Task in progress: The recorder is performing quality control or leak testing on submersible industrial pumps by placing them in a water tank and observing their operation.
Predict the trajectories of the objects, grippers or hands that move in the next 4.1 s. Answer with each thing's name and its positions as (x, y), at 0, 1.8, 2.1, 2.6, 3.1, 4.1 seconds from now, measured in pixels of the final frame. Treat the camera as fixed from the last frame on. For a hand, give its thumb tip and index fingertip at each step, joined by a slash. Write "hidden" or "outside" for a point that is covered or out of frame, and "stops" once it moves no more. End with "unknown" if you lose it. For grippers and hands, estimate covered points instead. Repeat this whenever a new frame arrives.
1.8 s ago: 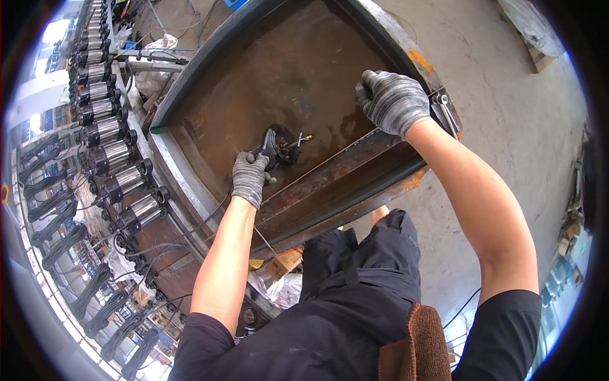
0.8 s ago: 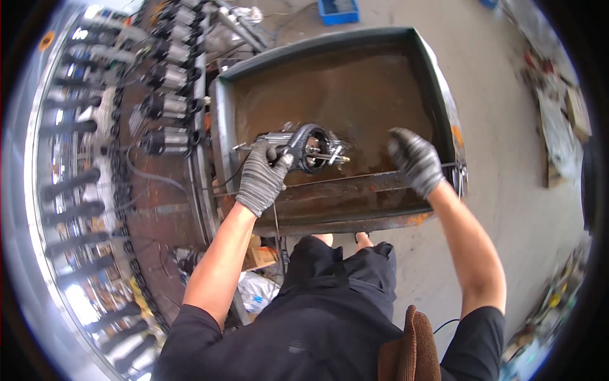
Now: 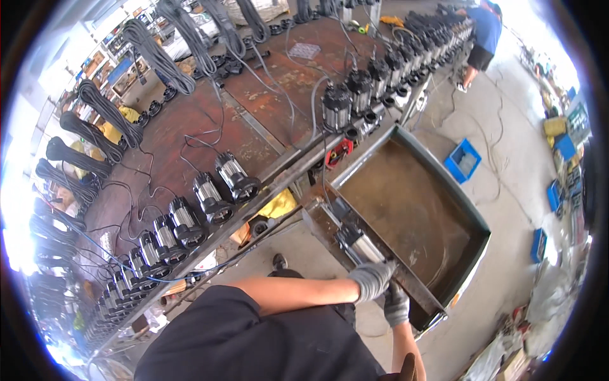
coiled black power cable: (158, 59) (213, 27) (203, 129) (190, 164) (174, 175) (186, 180)
black test connector with red and blue lead: hidden hidden (41, 183) (33, 187) (115, 198) (123, 205)
left hand: (389, 275)/(391, 263) (120, 267)/(117, 266) (57, 202)/(55, 206) (32, 189)/(35, 189) (111, 202)/(117, 196) (109, 194)/(127, 191)
right hand: (389, 289)/(389, 278) outside (168, 76)/(167, 87) (146, 154)/(152, 163) (123, 183)/(126, 173) (118, 192)/(123, 186)

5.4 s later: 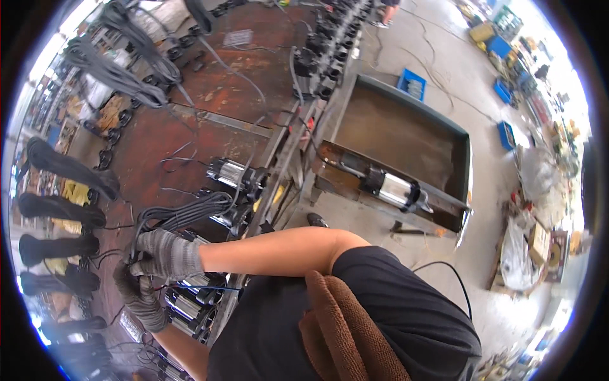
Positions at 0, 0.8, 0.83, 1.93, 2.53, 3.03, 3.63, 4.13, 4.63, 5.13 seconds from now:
coiled black power cable: (184, 212) (200, 208) (200, 209) (196, 189) (205, 176) (202, 171) (226, 176) (204, 120) (236, 114) (236, 114)
black test connector with red and blue lead: (139, 273) (161, 281) (161, 281) (181, 263) (186, 279) (76, 357) (39, 304) hidden hidden hidden
left hand: (147, 278)/(125, 259) (178, 274)/(151, 263) (178, 274)/(150, 263) (171, 252)/(166, 251) (186, 274)/(187, 273) unknown
right hand: (138, 274)/(133, 265) (157, 268)/(150, 261) (156, 268)/(150, 262) (153, 234)/(158, 232) (158, 132)/(164, 155) (153, 166)/(174, 183) (178, 180)/(198, 199) (121, 59)/(147, 82) (211, 64)/(224, 84) (473, 176)/(467, 179)

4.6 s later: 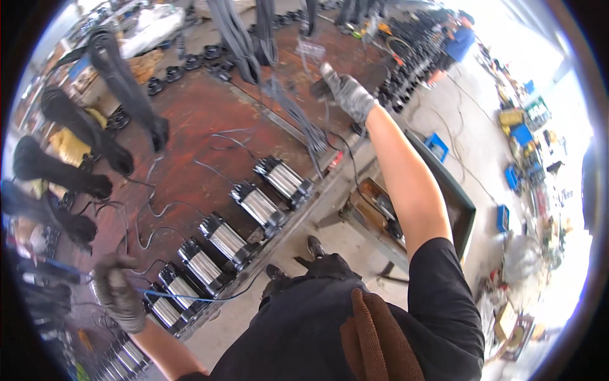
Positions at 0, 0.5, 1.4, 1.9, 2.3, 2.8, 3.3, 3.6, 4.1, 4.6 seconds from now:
steel and black submersible pump: (391, 214) (391, 214) (413, 209) (405, 186) (386, 197) (381, 196) (379, 195) (379, 195) (380, 196) (405, 200)
left hand: (116, 273)/(118, 258) (352, 240)/(352, 231) (460, 209)/(451, 207) (432, 196)/(428, 194) (410, 211)/(406, 208) (404, 210)/(400, 208) (402, 209)/(399, 204) (403, 209)/(399, 205) (403, 210)/(400, 205) (432, 205)/(426, 205)
right hand: (321, 67)/(315, 89) (475, 237)/(469, 239) (448, 237)/(446, 238) (448, 237)/(445, 239) (446, 237)/(444, 240) (446, 237)/(443, 240) (446, 237)/(443, 239) (446, 237)/(443, 239) (445, 236)/(442, 239) (449, 235)/(446, 235)

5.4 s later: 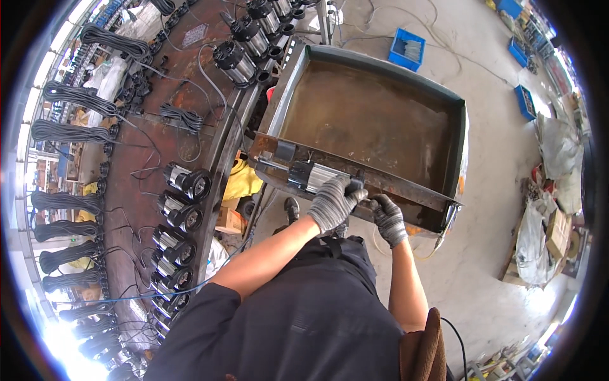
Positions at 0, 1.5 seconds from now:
steel and black submersible pump: (322, 180) (333, 186)
left hand: (365, 193)/(357, 187) (279, 152)/(275, 164)
right hand: (372, 202)/(372, 199) (383, 197)/(376, 212)

